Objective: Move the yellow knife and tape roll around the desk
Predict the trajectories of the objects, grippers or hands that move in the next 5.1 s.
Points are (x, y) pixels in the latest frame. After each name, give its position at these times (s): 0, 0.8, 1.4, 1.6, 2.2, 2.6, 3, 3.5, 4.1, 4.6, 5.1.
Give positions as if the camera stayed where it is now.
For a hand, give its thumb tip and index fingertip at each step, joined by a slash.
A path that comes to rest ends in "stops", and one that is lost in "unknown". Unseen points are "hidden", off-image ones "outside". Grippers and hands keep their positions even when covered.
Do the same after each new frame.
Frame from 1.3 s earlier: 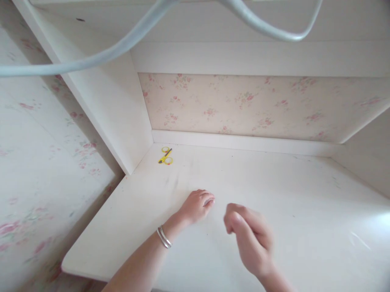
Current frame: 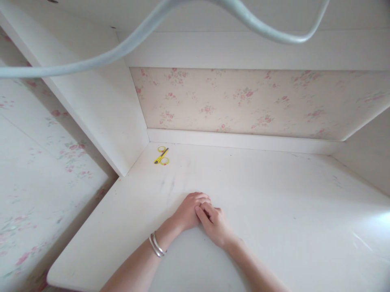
yellow utility knife: (161, 157) (161, 157) (165, 152) (165, 152) (196, 179) (217, 195) (212, 200) (214, 204) stops
yellow tape roll: (165, 161) (165, 161) (166, 161) (166, 161) (199, 191) (223, 208) (221, 202) (222, 199) stops
yellow tape roll: (161, 149) (161, 149) (163, 148) (162, 149) (188, 173) (208, 185) (207, 184) (205, 184) (202, 188) (219, 193) (220, 194)
left hand: (210, 211)/(213, 211) (210, 211)/(214, 211) (163, 155)/(165, 148) (163, 157)/(165, 151) (195, 190)/(196, 181) (215, 199)/(212, 186) (202, 198)/(206, 181) (205, 200)/(208, 185) (202, 193)/(205, 190) (216, 196)/(221, 194) (204, 191)/(210, 190)
right hand: (198, 209)/(203, 219) (198, 208)/(204, 219) (203, 197)/(201, 208) (203, 197)/(202, 209) (208, 195)/(204, 206) (231, 200)/(223, 199) (222, 208)/(219, 195) (225, 207)/(222, 191) (222, 205)/(222, 192) (233, 202)/(226, 189) (224, 202)/(219, 191)

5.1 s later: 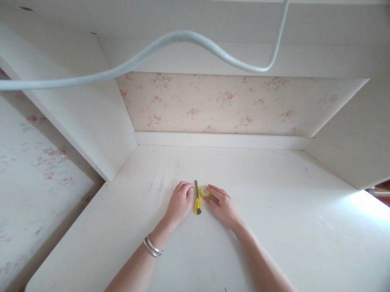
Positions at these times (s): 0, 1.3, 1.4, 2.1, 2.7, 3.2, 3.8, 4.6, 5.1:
yellow utility knife: (197, 198) (197, 198) (197, 198) (197, 198) (197, 198) (199, 195) (263, 201) (266, 212) (266, 212)
yellow tape roll: (205, 195) (207, 196) (206, 195) (223, 199) (277, 208) stops
yellow tape roll: (205, 191) (207, 191) (207, 191) (223, 195) (278, 203) stops
left hand: (190, 189)/(196, 187) (191, 194)/(196, 191) (191, 193)/(195, 191) (194, 195)/(192, 201) (194, 194)/(192, 201) (201, 198)/(195, 201) (274, 214)/(264, 215) (193, 187)/(198, 202) (193, 187)/(196, 202)
right hand: (209, 198)/(205, 188) (210, 202)/(209, 187) (210, 202)/(209, 187) (223, 202)/(223, 185) (278, 211)/(277, 194) (293, 207)/(296, 197) (293, 246)/(286, 242) (192, 202)/(188, 204) (192, 202)/(187, 206)

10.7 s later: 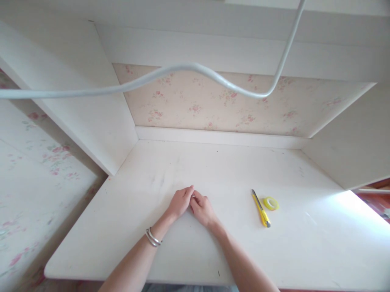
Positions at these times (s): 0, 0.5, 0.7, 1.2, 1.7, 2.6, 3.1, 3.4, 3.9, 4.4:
yellow utility knife: (261, 209) (261, 209) (261, 209) (261, 209) (239, 195) (160, 160) stops
yellow tape roll: (270, 205) (270, 205) (270, 205) (270, 205) (270, 205) (190, 190) (186, 191) (188, 191) (170, 173) (163, 169)
yellow tape roll: (271, 202) (271, 202) (271, 202) (271, 202) (270, 200) (189, 186) (186, 187) (185, 184) (168, 167) (158, 152)
left hand: (193, 186)/(196, 198) (191, 188)/(193, 201) (192, 187)/(192, 201) (284, 237)/(276, 222) (239, 210)/(240, 209) (161, 169)/(163, 164) (185, 193)/(184, 187) (186, 192)/(186, 186) (170, 174)/(170, 170) (160, 154)/(158, 154)
right hand: (192, 199)/(188, 202) (191, 199)/(186, 202) (217, 199)/(212, 200) (280, 210)/(277, 192) (267, 205)/(270, 192) (190, 193)/(192, 177) (189, 196)/(185, 178) (190, 196)/(186, 179) (188, 195)/(192, 182) (193, 189)/(193, 184)

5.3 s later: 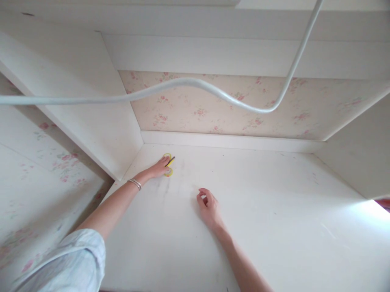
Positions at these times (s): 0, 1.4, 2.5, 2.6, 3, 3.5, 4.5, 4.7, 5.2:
yellow utility knife: (169, 163) (166, 156) (163, 162) stops
left hand: (169, 168)/(171, 158) (166, 163)/(168, 152) (209, 209)/(215, 206) (209, 209)/(215, 207) (207, 208)/(213, 208) stops
right hand: (200, 196)/(199, 192) (200, 196)/(199, 192) (192, 214)/(189, 199) (192, 214)/(188, 199) stops

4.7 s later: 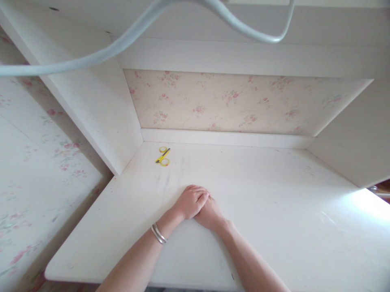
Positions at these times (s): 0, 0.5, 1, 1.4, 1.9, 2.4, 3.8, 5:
yellow utility knife: (163, 156) (163, 156) (163, 156) (163, 156) (163, 156) (163, 156) hidden (207, 189)
yellow tape roll: (165, 162) (165, 162) (165, 162) (165, 162) (165, 162) (165, 162) hidden (219, 208)
yellow tape roll: (163, 149) (163, 149) (163, 149) (163, 149) (163, 149) (163, 149) hidden (195, 185)
right hand: (193, 205)/(188, 192) (194, 206)/(188, 193) (193, 205)/(188, 193) (194, 206)/(188, 193) (194, 206)/(188, 193) (193, 205)/(188, 193) (190, 201)/(186, 195) (222, 212)/(211, 203)

